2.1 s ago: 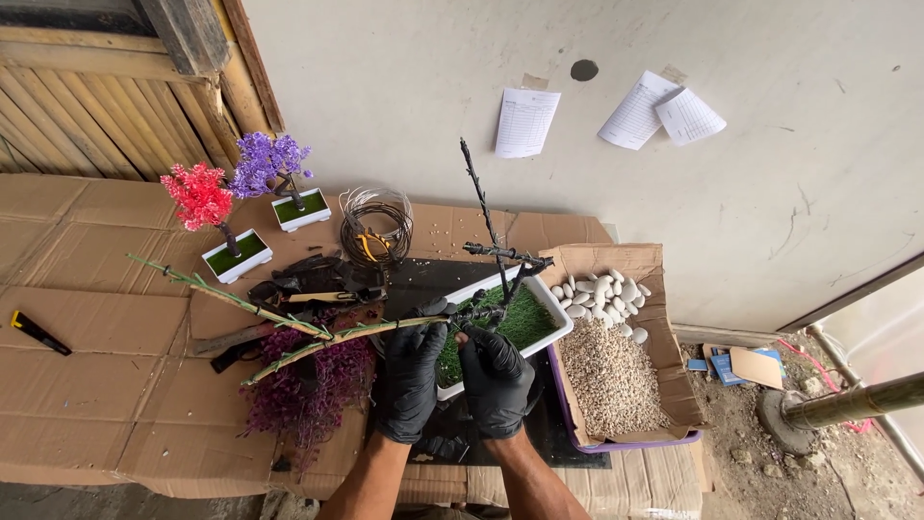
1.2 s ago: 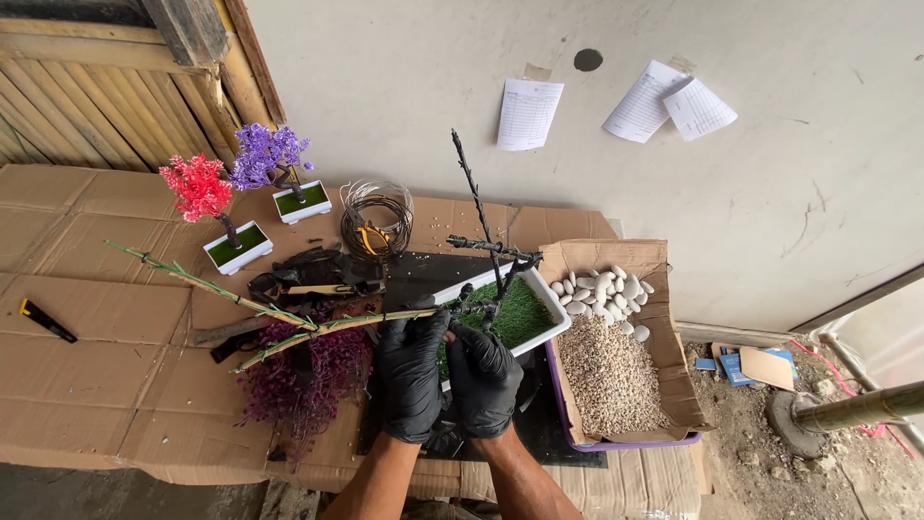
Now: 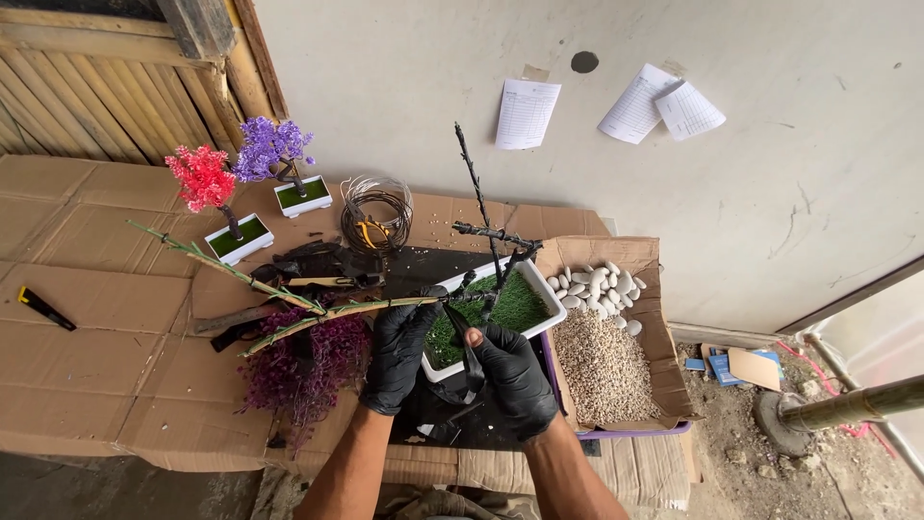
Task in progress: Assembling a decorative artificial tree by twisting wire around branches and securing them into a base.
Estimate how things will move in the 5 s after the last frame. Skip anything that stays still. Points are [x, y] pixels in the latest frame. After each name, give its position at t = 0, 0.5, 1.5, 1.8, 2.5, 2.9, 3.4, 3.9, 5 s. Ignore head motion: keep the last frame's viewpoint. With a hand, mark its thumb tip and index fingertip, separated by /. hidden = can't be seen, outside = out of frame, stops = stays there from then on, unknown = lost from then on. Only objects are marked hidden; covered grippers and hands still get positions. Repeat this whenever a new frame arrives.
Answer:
long black plastic strip: [469, 354] [453, 364] [471, 349] [453, 338] [427, 290] [431, 297] [375, 350] [354, 374] [434, 323]
left hand: [430, 300]/[436, 285] [462, 306]/[439, 285] [441, 291]/[441, 291] [445, 287]/[440, 289] [415, 281]/[408, 263] [426, 260]/[430, 237] [335, 366]/[335, 357] unknown
right hand: [461, 336]/[455, 344] [451, 288]/[451, 295] [475, 332]/[475, 316] [458, 329]/[452, 313] [441, 309]/[439, 299] [436, 305]/[434, 289] [438, 300]/[437, 283] [432, 298]/[429, 281] [452, 314]/[451, 299]

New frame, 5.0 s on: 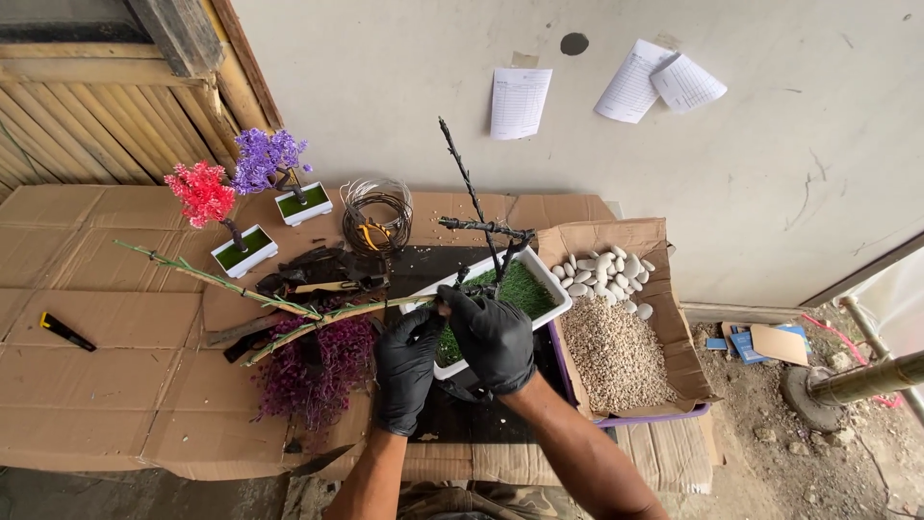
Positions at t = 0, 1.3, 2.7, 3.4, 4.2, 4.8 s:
long black plastic strip: [435, 321] [452, 337] [435, 299] [442, 343] [440, 346] [435, 327]
left hand: [451, 312]/[440, 303] [462, 347]/[459, 337] [454, 288]/[441, 274] [442, 278]/[439, 276] [405, 283]/[414, 263] [429, 264]/[441, 270]
right hand: [451, 310]/[448, 295] [449, 318]/[448, 306] [452, 283]/[466, 287] [447, 297]/[465, 305] [449, 294]/[454, 299] [454, 296]/[449, 293]

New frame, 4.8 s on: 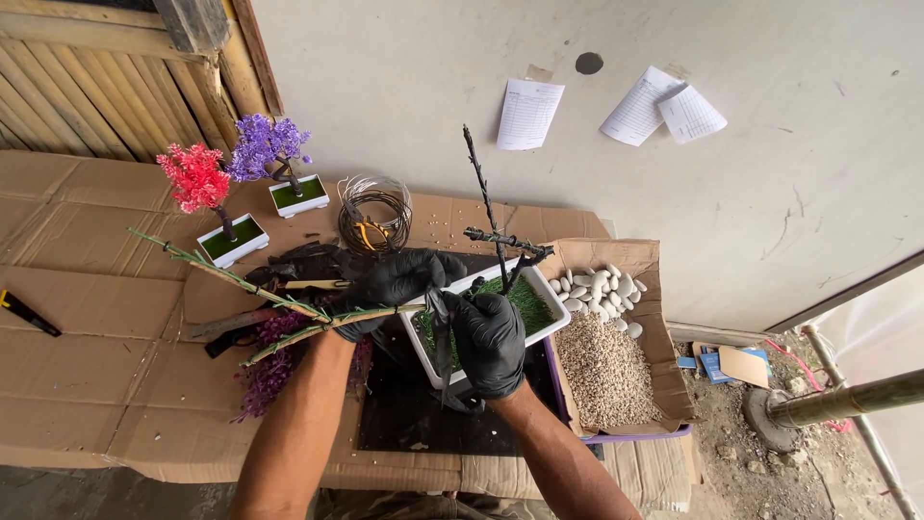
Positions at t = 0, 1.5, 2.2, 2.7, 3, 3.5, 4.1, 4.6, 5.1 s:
long black plastic strip: [442, 339] [423, 299] [447, 317] [441, 334] [451, 351] [465, 354] [445, 318] [436, 296] [430, 334]
left hand: [441, 276]/[452, 282] [445, 305]/[432, 284] [447, 320]/[437, 308] [452, 350]/[443, 341] [465, 379]/[466, 373] [480, 387]/[482, 381] [395, 295]/[401, 269] [430, 295]/[437, 277] [445, 293]/[452, 285]
right hand: [461, 309]/[457, 305] [451, 310]/[453, 300] [452, 316]/[454, 292] [454, 319]/[454, 297] [453, 318]/[451, 301] [447, 321]/[453, 301] [449, 308]/[445, 302] [459, 293]/[457, 289] [459, 267]/[459, 269]

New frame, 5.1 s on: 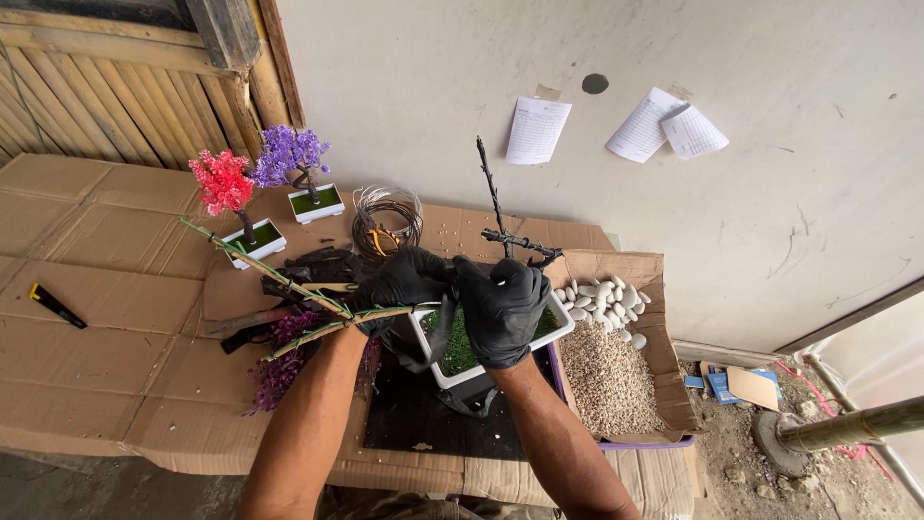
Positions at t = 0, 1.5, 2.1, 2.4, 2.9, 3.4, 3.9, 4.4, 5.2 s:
long black plastic strip: [440, 329] [379, 352] [373, 365] [413, 356] [462, 400] [448, 395] [439, 357] [449, 377] [440, 310]
left hand: [455, 293]/[461, 285] [326, 359]/[310, 347] [306, 373]/[253, 342] unknown
right hand: [469, 263]/[470, 265] [451, 303]/[453, 289] [450, 303]/[457, 290] [453, 302]/[452, 292] [453, 308]/[453, 295] [458, 307]/[455, 292] [459, 312]/[457, 291] [458, 326]/[444, 314] [447, 330]/[436, 316]

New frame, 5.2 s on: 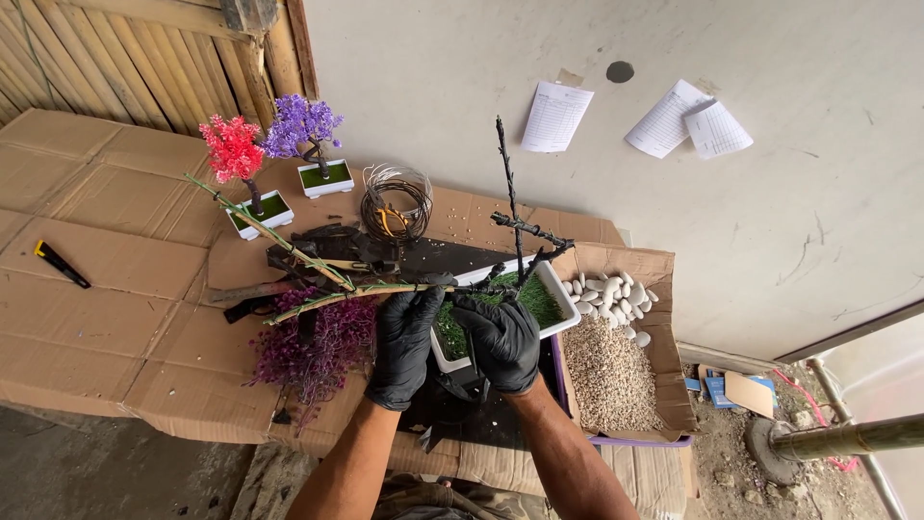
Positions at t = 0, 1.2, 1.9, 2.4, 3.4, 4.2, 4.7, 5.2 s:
long black plastic strip: [450, 293] [460, 344] [430, 273] [426, 318] [432, 389] [460, 317] [451, 272] [451, 264]
left hand: [450, 293]/[440, 276] [421, 285]/[420, 258] [422, 244]/[435, 238] [421, 289]/[425, 290] [346, 431]/[310, 407] [450, 286]/[442, 245] [435, 285]/[445, 279] [466, 283]/[473, 270]
right hand: [457, 313]/[446, 299] [415, 240]/[441, 216] [438, 244]/[418, 232] [447, 300]/[444, 284] [454, 298]/[448, 292] [463, 291]/[458, 280] [468, 273]/[466, 267] [473, 268]/[472, 259]

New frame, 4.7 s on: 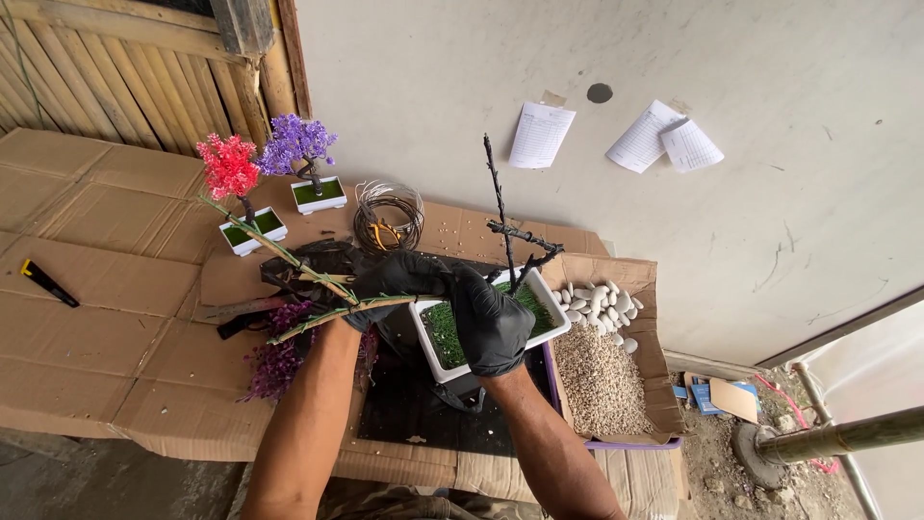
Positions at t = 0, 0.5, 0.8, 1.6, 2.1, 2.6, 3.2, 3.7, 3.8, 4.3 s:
long black plastic strip: [445, 282] [445, 273] [451, 271] [407, 255] [365, 292] [315, 333] [334, 324] [355, 321] [368, 315] [389, 376]
left hand: [428, 295]/[438, 289] [459, 292]/[466, 278] [458, 285]/[462, 273] [390, 224]/[384, 223] [290, 267]/[280, 268] [57, 313]/[20, 315] [392, 426]/[386, 394] [442, 345]/[428, 324] [438, 350]/[422, 329] [213, 442]/[195, 444]
right hand: [463, 280]/[461, 275] [466, 277]/[466, 267] [467, 273]/[463, 255] [448, 299]/[447, 284] [445, 297]/[443, 289] [448, 297]/[438, 285] stops

